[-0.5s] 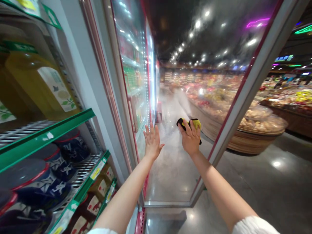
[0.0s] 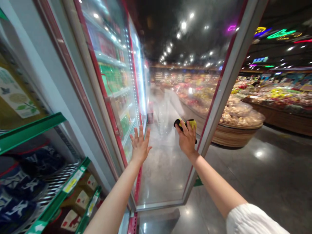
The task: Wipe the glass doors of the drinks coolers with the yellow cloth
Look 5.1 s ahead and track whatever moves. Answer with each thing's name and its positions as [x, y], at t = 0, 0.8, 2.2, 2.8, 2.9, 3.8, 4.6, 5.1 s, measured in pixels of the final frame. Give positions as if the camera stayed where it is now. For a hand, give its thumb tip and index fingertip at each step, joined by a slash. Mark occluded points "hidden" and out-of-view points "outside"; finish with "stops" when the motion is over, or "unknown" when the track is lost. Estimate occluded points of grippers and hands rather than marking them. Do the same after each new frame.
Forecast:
yellow cloth with black trim: [187, 127] [195, 126] [209, 108] [197, 116] [203, 118] [181, 118] [154, 117] [139, 121]
left hand: [150, 146]/[149, 130] [150, 146]/[147, 130] [167, 138]/[171, 126] [166, 138]/[169, 127] [164, 138]/[166, 127] [151, 138]/[153, 127] [132, 139]/[131, 127] [123, 144]/[123, 130]
right hand: [180, 133]/[173, 126] [189, 132]/[181, 126] [202, 113]/[200, 103] [192, 122]/[185, 116] [197, 123]/[190, 117] [173, 123]/[166, 118] [145, 126]/[137, 122] [130, 131]/[123, 128]

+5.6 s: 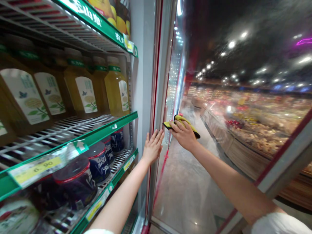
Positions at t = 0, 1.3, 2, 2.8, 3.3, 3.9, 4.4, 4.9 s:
yellow cloth with black trim: [181, 125] [177, 107] [213, 103] [236, 103] [261, 106] [280, 124] [281, 129] [283, 118]
left hand: [161, 145]/[164, 133] [165, 133]/[165, 120] [175, 126]/[173, 113] [192, 122]/[200, 108] [206, 125]/[218, 112] [217, 127]/[231, 114] [223, 128]/[238, 115] [225, 125]/[239, 112]
right hand: [171, 130]/[167, 129] [168, 115]/[165, 113] [199, 111]/[192, 102] [220, 112]/[213, 103] [241, 115]/[235, 103] [263, 130]/[255, 118] [266, 135]/[260, 122] [271, 125]/[265, 111]

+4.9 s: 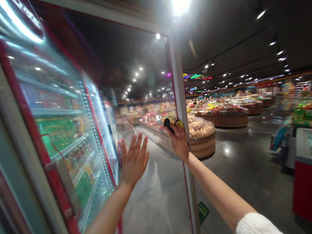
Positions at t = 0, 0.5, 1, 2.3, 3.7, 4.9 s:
yellow cloth with black trim: [174, 127] [164, 123] [152, 121] [100, 116] [69, 114] [108, 99]
left hand: [147, 151]/[147, 137] [147, 152]/[145, 138] [137, 154]/[133, 139] [97, 176]/[80, 158] [79, 186]/[62, 168] [96, 152]/[80, 135]
right hand: [173, 134]/[165, 126] [163, 130]/[154, 126] [149, 129]/[139, 126] [86, 129]/[71, 122] [50, 134]/[37, 133] [97, 110]/[84, 102]

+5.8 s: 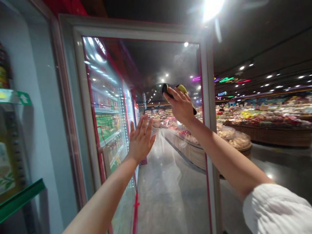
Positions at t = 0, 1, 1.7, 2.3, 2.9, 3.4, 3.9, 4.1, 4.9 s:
yellow cloth with black trim: [178, 95] [198, 91] [192, 82] [181, 91] [173, 85] [149, 87] [134, 85] [118, 93] [108, 95]
left hand: [154, 134]/[152, 119] [168, 130]/[167, 114] [168, 127]/[168, 110] [158, 127]/[159, 110] [143, 124]/[137, 105] [129, 124]/[120, 103] [119, 131]/[110, 111] [117, 133]/[105, 111] [109, 140]/[86, 119]
right hand: [173, 103]/[163, 95] [194, 100]/[187, 90] [187, 92]/[180, 83] [178, 99]/[168, 95] [167, 94]/[159, 87] [143, 96]/[133, 91] [126, 95]/[117, 92] [114, 105]/[103, 103] [102, 109]/[90, 111]

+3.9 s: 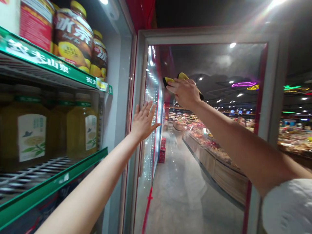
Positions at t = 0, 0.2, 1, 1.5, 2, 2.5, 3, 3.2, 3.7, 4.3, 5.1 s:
yellow cloth with black trim: [181, 83] [166, 89] [158, 91] [158, 92] [164, 87] [162, 83] [190, 74] [209, 65] [227, 65] [240, 76] [260, 47]
left hand: [160, 123]/[157, 104] [157, 124]/[153, 104] [151, 128]/[141, 107] [152, 127]/[143, 105] [153, 122]/[147, 101] [155, 119]/[149, 99] [169, 117]/[165, 97] [174, 115]/[170, 94] [185, 115]/[182, 95] [198, 112]/[199, 92] [202, 103]/[203, 83]
right hand: [172, 92]/[165, 89] [161, 100]/[152, 97] [151, 101]/[143, 102] [149, 99]/[143, 96] [152, 91]/[145, 87] [153, 89]/[146, 85] [179, 81]/[172, 74] [198, 70]/[194, 61] [214, 74]/[209, 62] [229, 82]/[223, 70] [246, 54]/[242, 43]

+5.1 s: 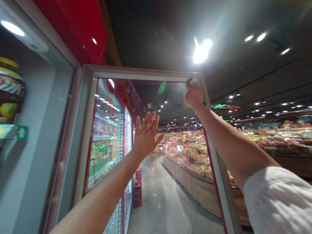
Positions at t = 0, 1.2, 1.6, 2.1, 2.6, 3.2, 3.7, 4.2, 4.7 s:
yellow cloth with black trim: [195, 86] [139, 93] [127, 91] [111, 103] [111, 141] [119, 151] [154, 129] [167, 134] [187, 126]
left hand: [164, 133]/[160, 114] [127, 117]/[119, 102] [115, 126]/[108, 112] [107, 144]/[99, 127] [102, 169]/[86, 147] [85, 183]/[88, 158] [108, 172]/[110, 149] [130, 167]/[131, 147] [153, 165]/[155, 145]
right hand: [188, 90]/[184, 84] [135, 102]/[127, 97] [120, 100]/[112, 95] [102, 114]/[94, 111] [105, 158]/[94, 160] [105, 170]/[97, 166] [144, 140]/[137, 133] [162, 147]/[153, 139] [182, 138]/[175, 129]

